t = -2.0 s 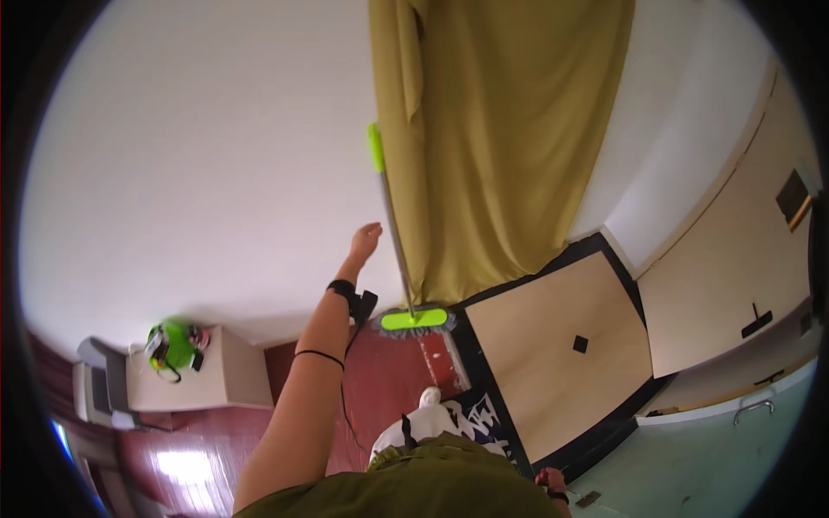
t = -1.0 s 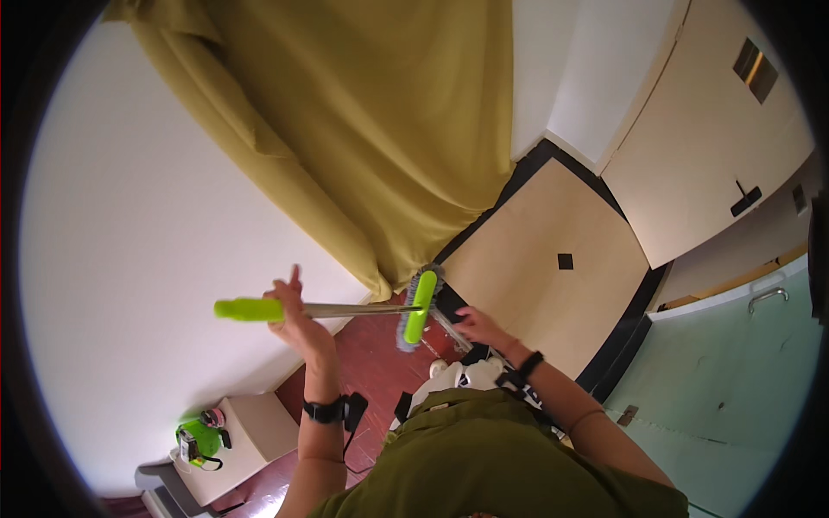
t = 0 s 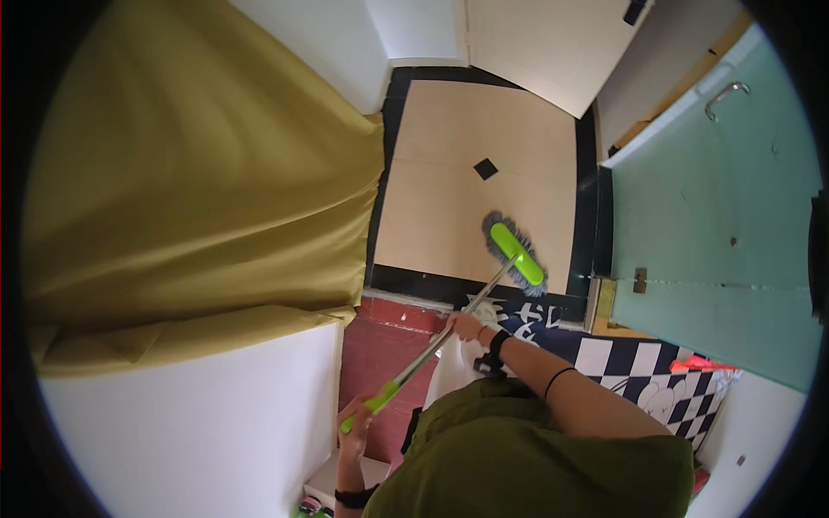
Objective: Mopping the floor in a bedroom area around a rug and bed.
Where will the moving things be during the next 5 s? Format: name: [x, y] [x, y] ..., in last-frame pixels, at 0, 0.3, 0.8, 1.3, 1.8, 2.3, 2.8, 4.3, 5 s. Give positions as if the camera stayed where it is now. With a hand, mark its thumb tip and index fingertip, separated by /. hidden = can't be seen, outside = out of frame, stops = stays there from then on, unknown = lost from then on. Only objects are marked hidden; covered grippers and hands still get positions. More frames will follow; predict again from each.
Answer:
green flat mop with metal pole: [473, 306] [534, 265] [492, 288] [536, 205] [569, 140] [522, 121] [472, 78] [468, 83] [530, 237]
left hand: [364, 405]/[377, 405] [464, 347]/[467, 333] [398, 405]/[371, 386] [483, 270]/[474, 258] [555, 174]/[543, 163] [492, 155]/[479, 147] [506, 102]/[486, 97] [533, 106]/[508, 102] [651, 219]/[639, 245]
right hand: [450, 330]/[447, 330] [512, 269]/[514, 267] [439, 313]/[442, 319] [503, 214]/[505, 223] [549, 156]/[549, 158] [499, 145]/[500, 146] [466, 104]/[469, 110] [477, 105]/[486, 105] [553, 254]/[560, 242]

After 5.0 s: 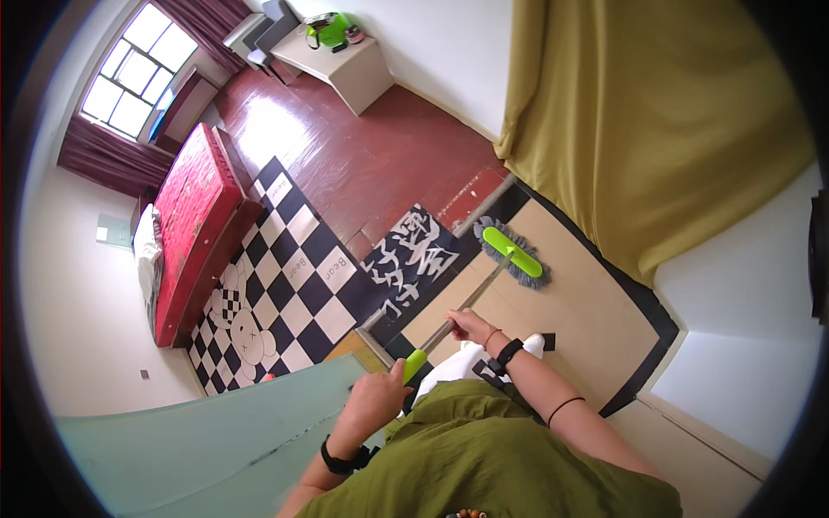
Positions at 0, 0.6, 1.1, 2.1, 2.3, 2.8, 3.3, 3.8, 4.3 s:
green flat mop with metal pole: [471, 299] [439, 233] [420, 181] [329, 193] [314, 177] [300, 172] [347, 147] [361, 122] [307, 100]
left hand: [409, 392]/[399, 366] [402, 326]/[389, 309] [376, 251]/[363, 243] [348, 245]/[335, 253] [327, 210]/[316, 218] [276, 222]/[269, 222] [310, 179]/[307, 181] [316, 139]/[312, 146] [256, 106]/[257, 112]
right hand: [445, 313]/[450, 325] [420, 266]/[424, 277] [405, 225]/[411, 230] [346, 240]/[354, 239] [328, 207]/[334, 208] [312, 209]/[325, 216] [364, 179]/[364, 182] [374, 147]/[377, 152] [316, 130]/[318, 130]

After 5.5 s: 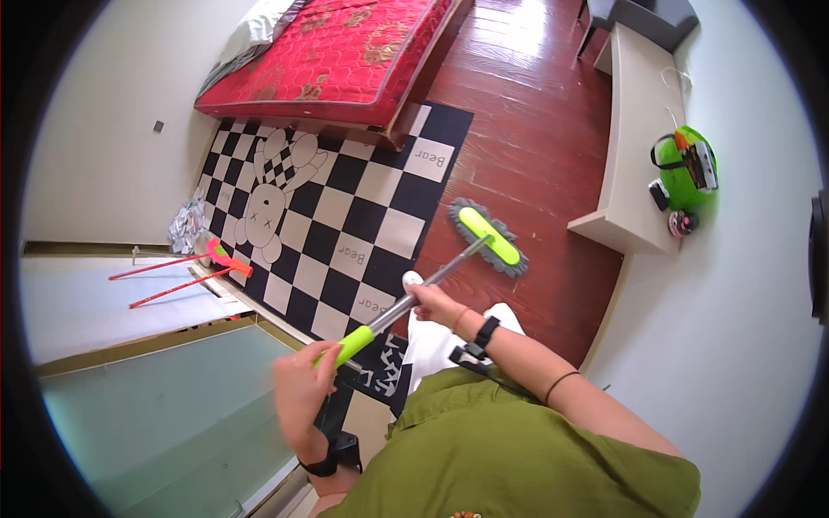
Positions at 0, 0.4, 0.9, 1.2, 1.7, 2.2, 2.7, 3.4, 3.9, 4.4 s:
green flat mop with metal pole: [434, 278] [467, 243] [328, 207] [296, 200] [366, 118] [331, 145] [286, 162] [263, 162] [226, 143] [190, 133]
left hand: [335, 345]/[334, 346] [390, 279]/[388, 270] [249, 254]/[249, 252] [210, 251]/[215, 250] [310, 170]/[308, 167] [239, 198]/[240, 188] [200, 185]/[203, 171] [201, 149]/[200, 163] [176, 126]/[173, 138] [144, 123]/[144, 131]
right hand: [403, 284]/[407, 295] [462, 250]/[464, 254] [337, 226]/[342, 229] [306, 224]/[311, 228] [380, 146]/[383, 148] [355, 182]/[354, 186] [327, 193]/[329, 193] [310, 175]/[310, 178] [269, 161]/[270, 160] [227, 148]/[227, 147]

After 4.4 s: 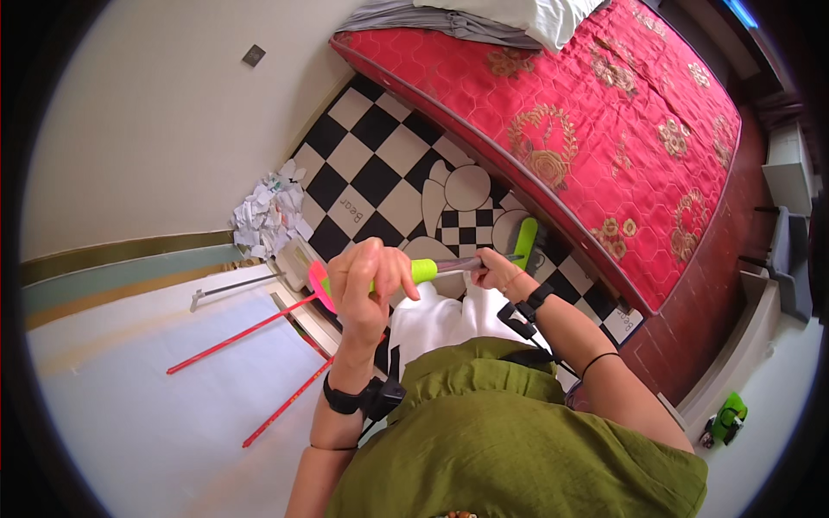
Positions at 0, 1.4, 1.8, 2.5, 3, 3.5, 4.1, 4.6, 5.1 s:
green flat mop with metal pole: [466, 263] [194, 180] [279, 165] [200, 181] [301, 179] [423, 282] [498, 399] [444, 360] [246, 264]
left hand: [368, 248]/[377, 290] [96, 232]/[109, 243] [170, 201]/[176, 219] [111, 218]/[125, 232] [174, 168]/[179, 191] [318, 216]/[329, 241] [436, 409]/[444, 402] [375, 355]/[364, 358] [161, 306]/[167, 323]
right hand: [473, 255]/[477, 257] [220, 198]/[224, 200] [318, 177]/[320, 178] [225, 207]/[228, 209] [339, 190]/[336, 197] [431, 266]/[425, 268] [502, 379]/[497, 378] [453, 339]/[452, 348] [247, 252]/[250, 257]

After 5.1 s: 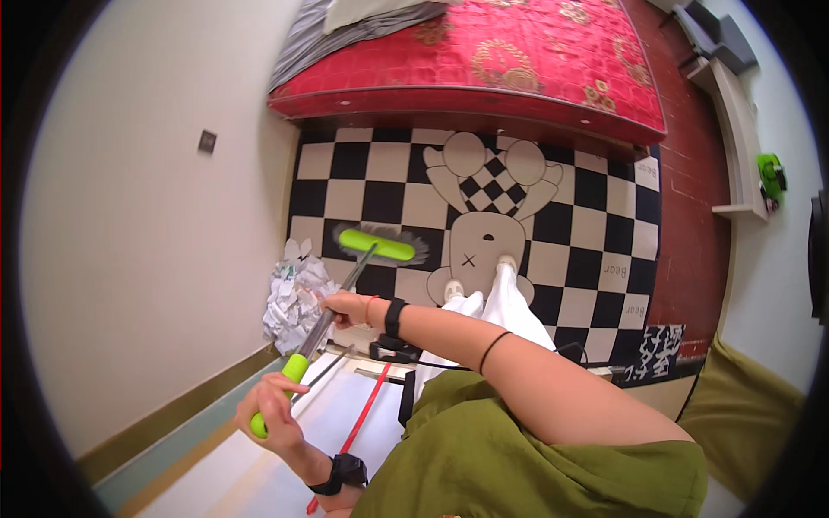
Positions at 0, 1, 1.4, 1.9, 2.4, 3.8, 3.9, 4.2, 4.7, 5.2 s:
green flat mop with metal pole: [342, 291] [594, 283] [629, 300] [621, 283] [421, 302] [562, 315] [515, 301] [359, 314] [308, 337] [572, 313]
left hand: [263, 392]/[286, 416] [541, 320]/[539, 320] [620, 333]/[618, 327] [602, 299]/[597, 309] [362, 405]/[374, 428] [542, 319]/[536, 328] [459, 318]/[465, 322] [266, 398]/[285, 415] [253, 506]/[254, 492] [545, 337]/[543, 338]
right hand: [320, 307]/[328, 310] [578, 272]/[575, 279] [618, 306]/[619, 298] [585, 277]/[594, 279] [381, 319]/[384, 316] [541, 316]/[546, 317] [496, 307]/[497, 302] [350, 324]/[352, 322] [298, 360]/[308, 352] [548, 304]/[559, 310]

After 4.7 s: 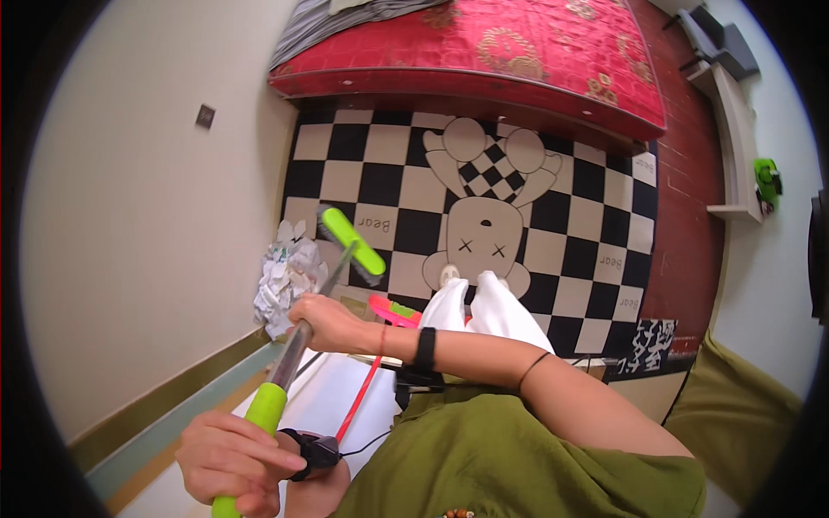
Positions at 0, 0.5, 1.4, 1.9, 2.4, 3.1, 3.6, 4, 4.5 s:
green flat mop with metal pole: [315, 304] [579, 295] [369, 312] [375, 321] [357, 295] [452, 240] [584, 231] [639, 244] [648, 244]
left hand: [253, 498]/[253, 481] [560, 314]/[557, 315] [414, 378]/[407, 393] [312, 479]/[317, 487] [305, 360]/[308, 390] [335, 275]/[331, 281] [527, 257]/[525, 238] [611, 253]/[609, 238] [611, 251]/[599, 245]
right hand: [297, 335]/[308, 327] [553, 288]/[563, 295] [349, 325]/[346, 319] [376, 326]/[368, 319] [363, 304]/[361, 300] [420, 258]/[420, 252] [534, 235]/[532, 232] [596, 240]/[595, 238] [612, 227]/[600, 232]

